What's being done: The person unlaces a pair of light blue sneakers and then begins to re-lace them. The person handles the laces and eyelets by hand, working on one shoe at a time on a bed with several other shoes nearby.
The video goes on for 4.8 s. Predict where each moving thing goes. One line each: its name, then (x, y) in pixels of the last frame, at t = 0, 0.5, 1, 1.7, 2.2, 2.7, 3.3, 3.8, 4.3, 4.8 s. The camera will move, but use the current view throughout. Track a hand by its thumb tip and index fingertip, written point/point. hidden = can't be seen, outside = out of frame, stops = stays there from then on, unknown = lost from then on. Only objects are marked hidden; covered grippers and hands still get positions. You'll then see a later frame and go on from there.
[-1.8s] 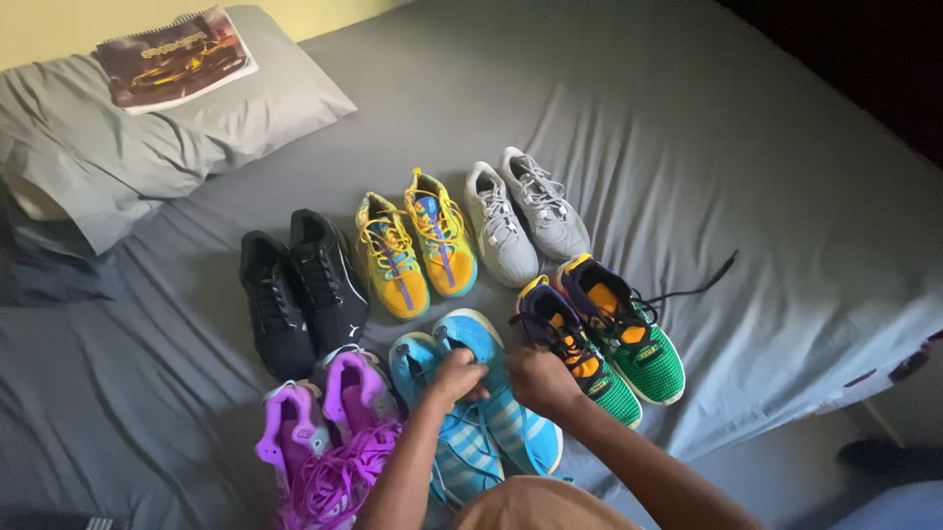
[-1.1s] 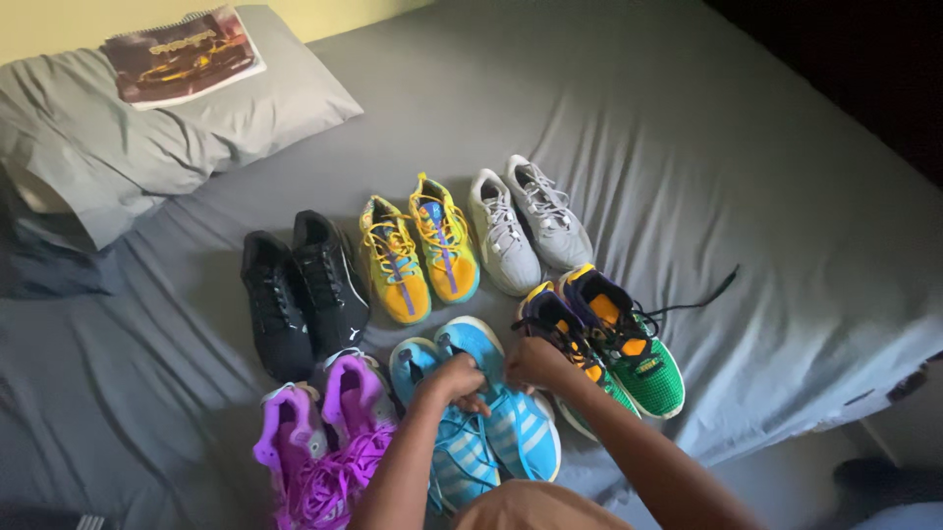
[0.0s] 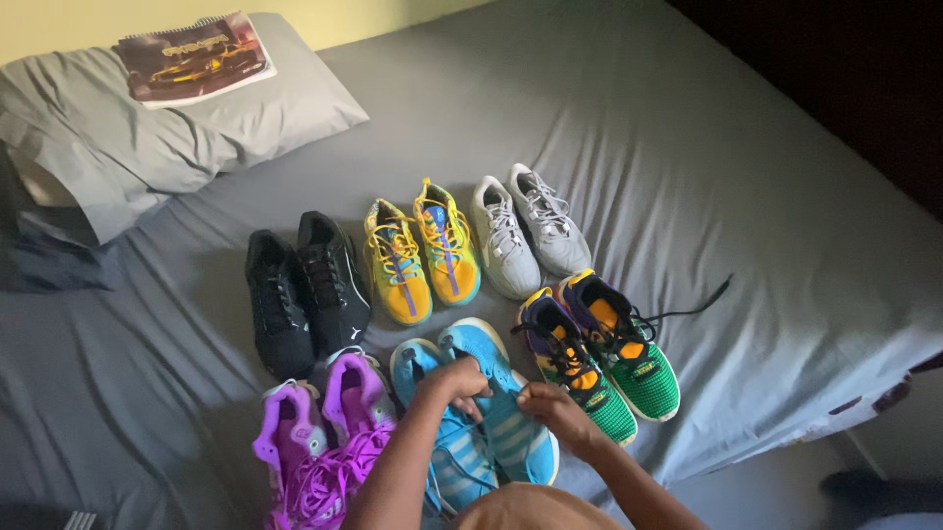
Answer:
light blue shoelace: (508, 389) (505, 391) (504, 386) (502, 390) (501, 404) (499, 402) (503, 401) (492, 411) stops
left hand: (487, 393)/(482, 395) (497, 388)/(481, 394) (501, 385)/(485, 388) (502, 381)/(493, 387) (502, 379)/(490, 379) (506, 379)/(496, 387) (510, 377)/(498, 375) (497, 388)/(487, 390) (504, 388)/(487, 387) (501, 391)/(491, 398)
right hand: (521, 401)/(523, 409) (511, 393)/(515, 380) (516, 396)/(507, 384) (515, 404)/(514, 398) (514, 406)/(514, 407) (512, 408)/(513, 406) (514, 408)/(512, 400) (509, 409)/(512, 406) stops

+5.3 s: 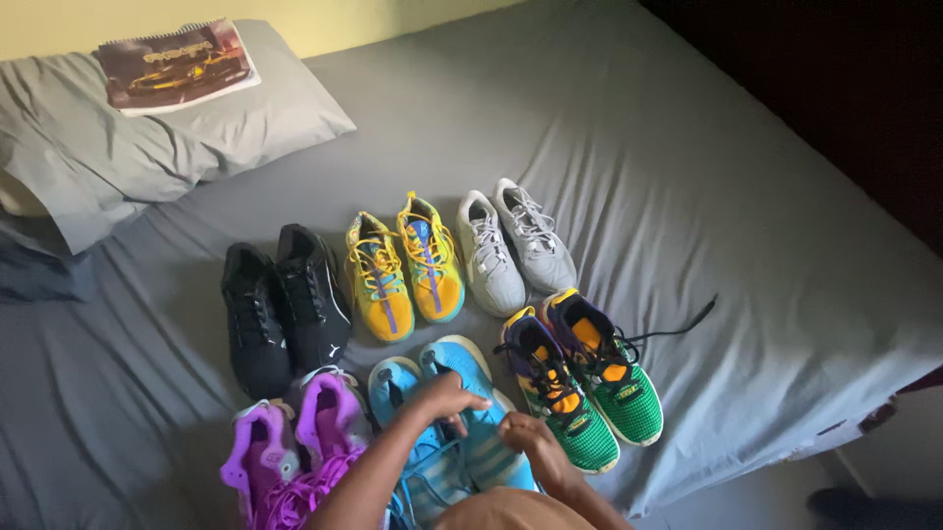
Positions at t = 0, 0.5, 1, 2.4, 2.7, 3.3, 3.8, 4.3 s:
light blue shoelace: (488, 424) (496, 370) (492, 385) (490, 387) (487, 398) (440, 353) (459, 348) (468, 323)
left hand: (493, 403)/(468, 409) (464, 388)/(445, 388) (491, 429)/(482, 416) (505, 466)/(456, 381) (485, 438)/(456, 385) (503, 424)/(454, 368) (489, 340)/(453, 306) (479, 338)/(483, 372)
right hand: (510, 437)/(506, 440) (487, 305)/(489, 295) (498, 331)/(497, 327) (498, 438)/(502, 430) (491, 461)/(494, 454) (409, 286)/(416, 299) (463, 317)/(467, 310) (512, 355)/(510, 347)

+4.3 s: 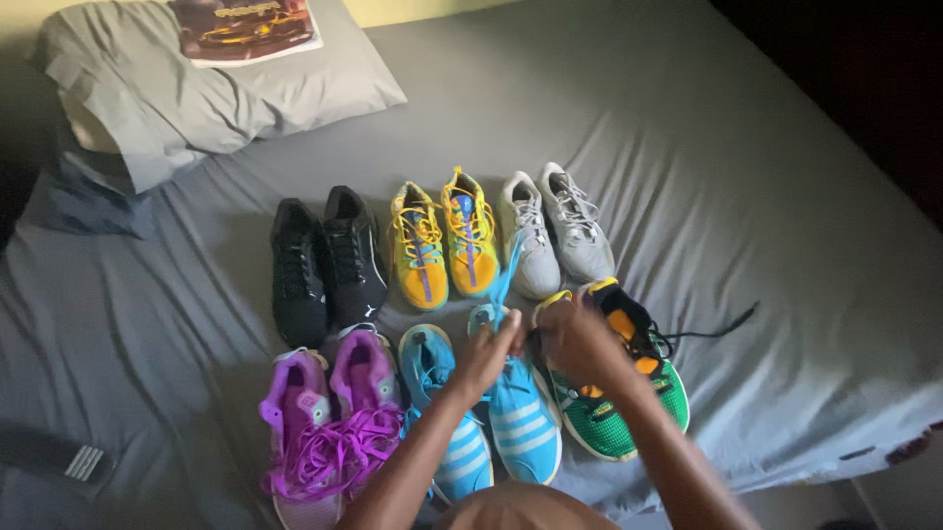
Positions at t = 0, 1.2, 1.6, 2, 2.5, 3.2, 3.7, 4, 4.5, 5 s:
light blue shoelace: (502, 302) (485, 376) (495, 377) (517, 336) (509, 376) (518, 378) (513, 384) (515, 385) (511, 389) (519, 389)
left hand: (514, 316)/(514, 350) (522, 422)/(518, 377) (524, 430)/(520, 362) (489, 378)/(494, 355) (501, 376)/(484, 378) (512, 380)/(495, 386) (502, 398)/(487, 395) (499, 408)/(480, 402) (505, 403)/(494, 400) (506, 408)/(493, 401)
right hand: (544, 337)/(542, 330) (503, 382)/(502, 410) (524, 312)/(527, 351) (519, 302)/(537, 289) (533, 388)/(530, 388) (543, 406)/(535, 399) (530, 404)/(526, 401) (523, 407)/(524, 412) (524, 408)/(523, 405) (535, 399)/(536, 397)

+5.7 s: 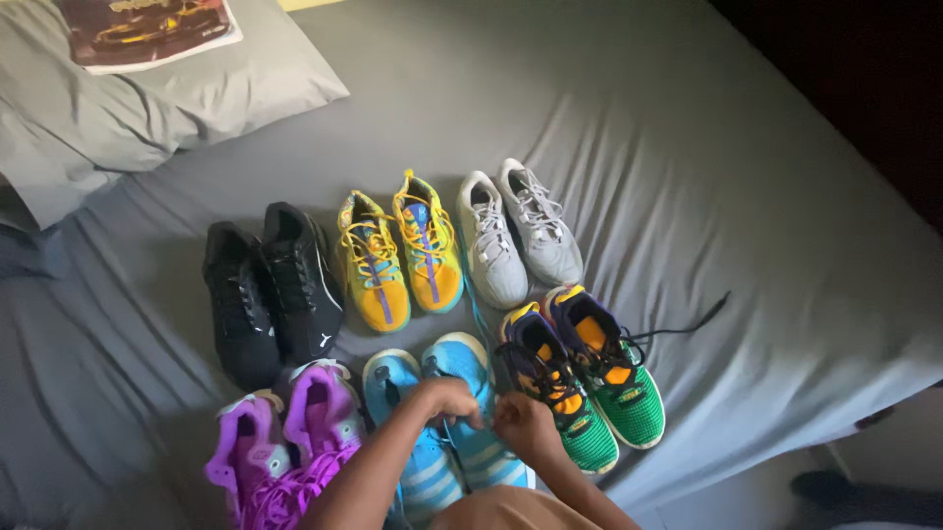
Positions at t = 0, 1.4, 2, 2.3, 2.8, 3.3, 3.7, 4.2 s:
left hand: (480, 427)/(462, 419) (480, 426)/(464, 423) (481, 426)/(461, 412) (461, 423)/(448, 387) (449, 447)/(454, 440) (449, 453)/(454, 452) (454, 452)/(453, 449) (453, 441)/(459, 395)
right hand: (502, 419)/(503, 418) (510, 425)/(512, 412) (505, 409)/(510, 418) (476, 365)/(478, 346) (487, 442)/(476, 432) (487, 447)/(477, 428) (486, 436)/(484, 424) (487, 436)/(488, 423)

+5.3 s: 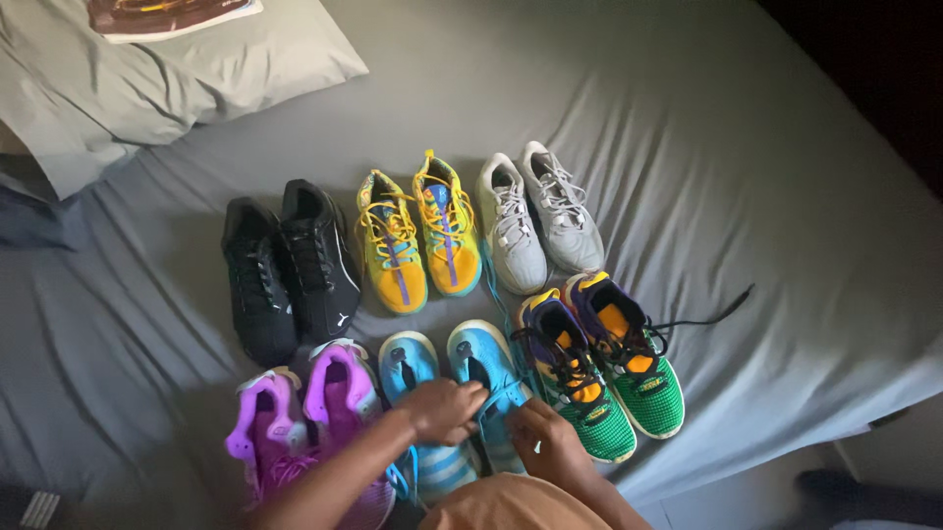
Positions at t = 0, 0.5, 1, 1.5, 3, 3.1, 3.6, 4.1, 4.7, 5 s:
light blue sneaker with white stripes: (502, 408) (494, 413) (504, 419) (507, 421) (520, 425) (515, 420) (504, 408) (502, 404) (499, 403) (492, 407)
light blue shoelace: (504, 393) (499, 400) (485, 419) (489, 418) (513, 419) (512, 410) (498, 397) (496, 400) (498, 413) (491, 405)
left hand: (474, 434)/(476, 403) (477, 433)/(479, 417) (484, 432)/(473, 419) (485, 440)/(473, 430) (528, 463)/(497, 468) (516, 443)/(496, 452) (513, 450)/(472, 412) (515, 449)/(476, 409) (511, 443)/(482, 413) (484, 435)/(475, 427)
right hand: (514, 435)/(509, 422) (510, 454)/(505, 423) (467, 404)/(478, 403) (490, 401)/(486, 395) (518, 398)/(517, 391) (506, 388)/(506, 385) (503, 374)/(505, 371) (504, 377)/(505, 373) (493, 380)/(493, 372) (498, 369)/(492, 360)

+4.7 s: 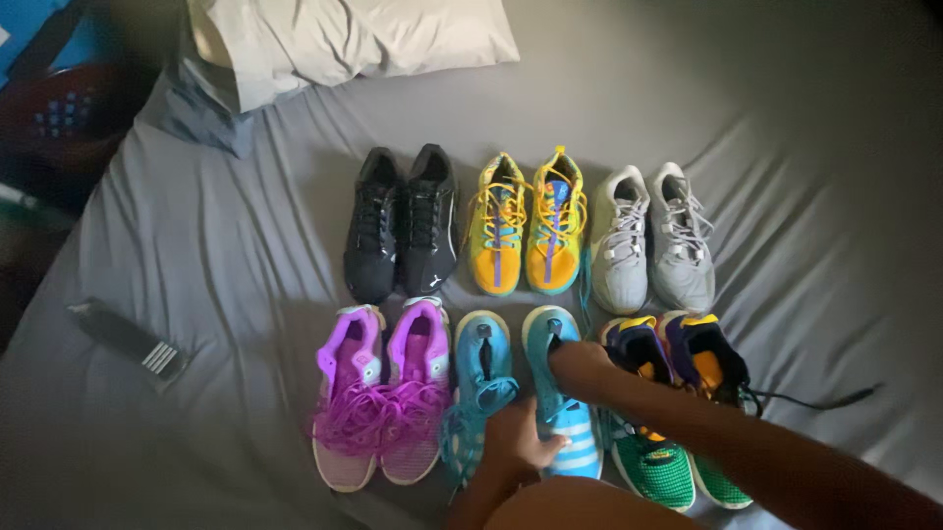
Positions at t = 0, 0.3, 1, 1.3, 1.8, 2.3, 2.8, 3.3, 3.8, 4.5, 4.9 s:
light blue sneaker with white stripes: (563, 399) (559, 398) (562, 397) (556, 393) (573, 415) stops
light blue shoelace: (561, 406) (560, 395) (561, 370) (550, 357) (553, 353) (559, 371) (550, 291) (558, 210) (542, 269) (538, 319) (531, 352)
left hand: (566, 438)/(545, 401) (544, 420)/(537, 410) (540, 366)/(534, 369) (531, 362)/(534, 356) (488, 356)/(495, 340) (491, 405)/(480, 400) (537, 268)/(555, 276) (565, 80)/(577, 73) (569, 318)/(537, 234) (482, 297)/(498, 287) (477, 309)/(492, 324)
right hand: (562, 376)/(563, 370) (577, 363)/(574, 353) (547, 423)/(560, 405) (552, 394)/(602, 349) (598, 324)/(597, 316) (582, 324)/(557, 314) (566, 261)/(533, 232) (518, 314)/(503, 318) (552, 233)/(523, 220) (580, 319)/(588, 297) (554, 354)/(552, 341)

